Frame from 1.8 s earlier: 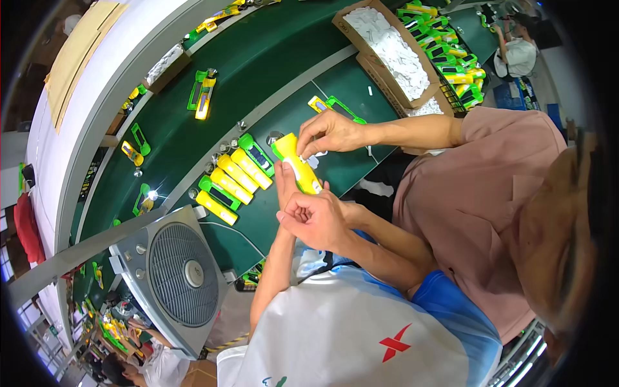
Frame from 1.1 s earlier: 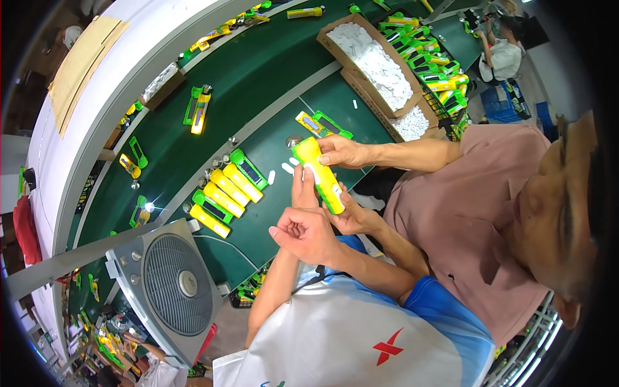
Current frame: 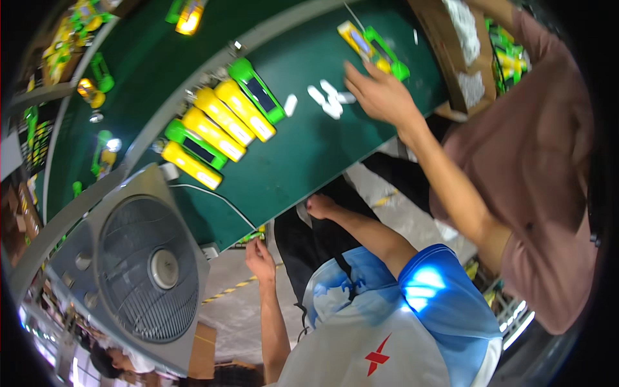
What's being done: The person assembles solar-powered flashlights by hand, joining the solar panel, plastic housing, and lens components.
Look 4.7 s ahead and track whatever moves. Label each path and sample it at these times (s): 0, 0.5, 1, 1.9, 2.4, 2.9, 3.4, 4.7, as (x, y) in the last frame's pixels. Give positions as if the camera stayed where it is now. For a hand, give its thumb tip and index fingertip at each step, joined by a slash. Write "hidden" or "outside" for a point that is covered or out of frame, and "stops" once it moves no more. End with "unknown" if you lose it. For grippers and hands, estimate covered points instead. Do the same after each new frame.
left hand: (259, 243)/(259, 239) (284, 217)/(276, 198) (290, 215)/(282, 194) (277, 211)/(272, 192) (291, 188)/(279, 179) (332, 268)/(337, 261) (339, 358)/(330, 354) (302, 141)/(303, 137)
right hand: (307, 210)/(310, 208) (303, 128)/(303, 121) (202, 11)/(187, 3) (300, 64)/(308, 30) (325, 147)/(325, 135) (320, 191)/(316, 188) (310, 176)/(305, 172) (313, 172)/(310, 169)

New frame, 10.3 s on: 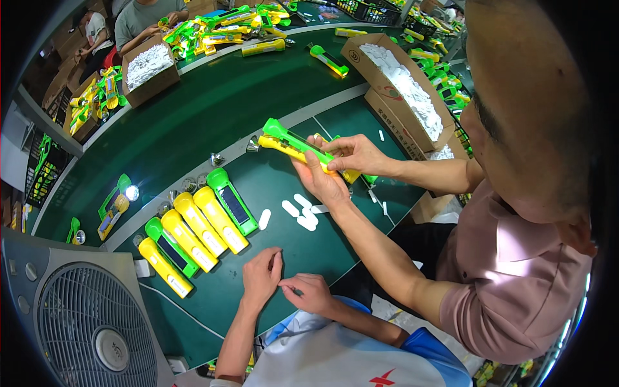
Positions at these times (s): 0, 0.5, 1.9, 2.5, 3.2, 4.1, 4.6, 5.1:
right hand: (286, 287)/(284, 284) (286, 287)/(283, 283) (287, 301)/(283, 298) (287, 296)/(283, 293) (290, 273)/(287, 268) (289, 268)/(286, 262) stops

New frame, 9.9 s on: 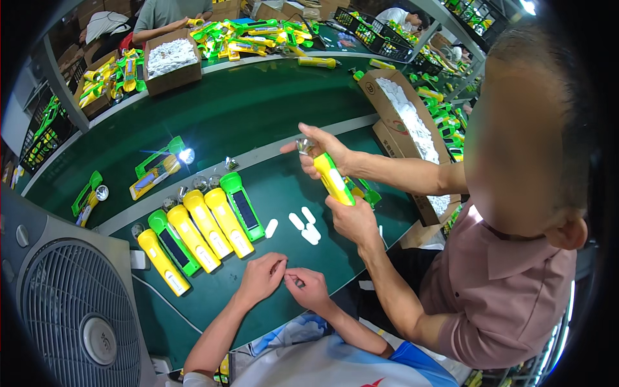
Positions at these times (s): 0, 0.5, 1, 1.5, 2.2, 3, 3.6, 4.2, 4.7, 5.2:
yellow and green solar flashlight: (157, 171) (157, 171) (173, 158) (172, 148) (279, 264) (290, 278) (297, 270) (288, 273) stops
left hand: (284, 264)/(284, 260) (282, 258)/(282, 253) (165, 180)/(159, 144) (169, 167)/(151, 142) (274, 265)/(230, 242) (269, 282)/(255, 268) (261, 267)/(261, 257) (249, 268)/(259, 254) (256, 268)/(263, 258) (269, 275)/(247, 252)
right hand: (288, 277)/(287, 271) (288, 275)/(286, 270) (285, 277)/(282, 272) (283, 279)/(281, 273) (267, 275)/(265, 249) (272, 262)/(273, 247) (291, 244)/(285, 234) (287, 278)/(287, 271) (285, 282)/(284, 276) (290, 282)/(291, 275)

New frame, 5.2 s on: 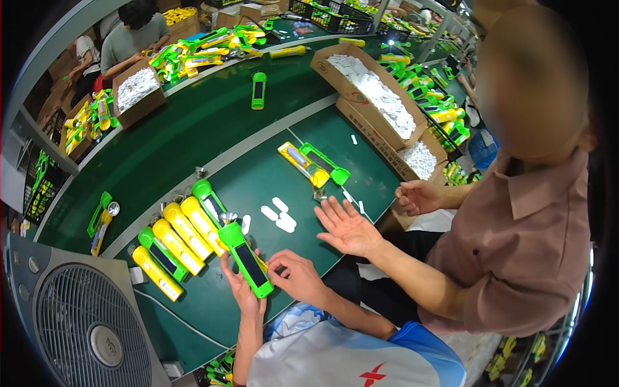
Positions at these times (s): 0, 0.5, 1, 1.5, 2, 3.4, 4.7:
yellow and green solar flashlight: (247, 261) (252, 257) (251, 252) (252, 249) (259, 244) (263, 240) (258, 245)
left hand: (249, 269)/(228, 251) (248, 267)/(247, 250) (256, 261)/(243, 244) (251, 261)/(240, 242) (251, 254)/(258, 241) (261, 250)/(264, 239) (257, 252)/(257, 239)
right hand: (271, 273)/(272, 266) (274, 270)/(272, 261) (267, 273)/(269, 249) (271, 270)/(270, 248) (274, 268)/(271, 241) (281, 269)/(279, 242) (275, 271)/(271, 248)

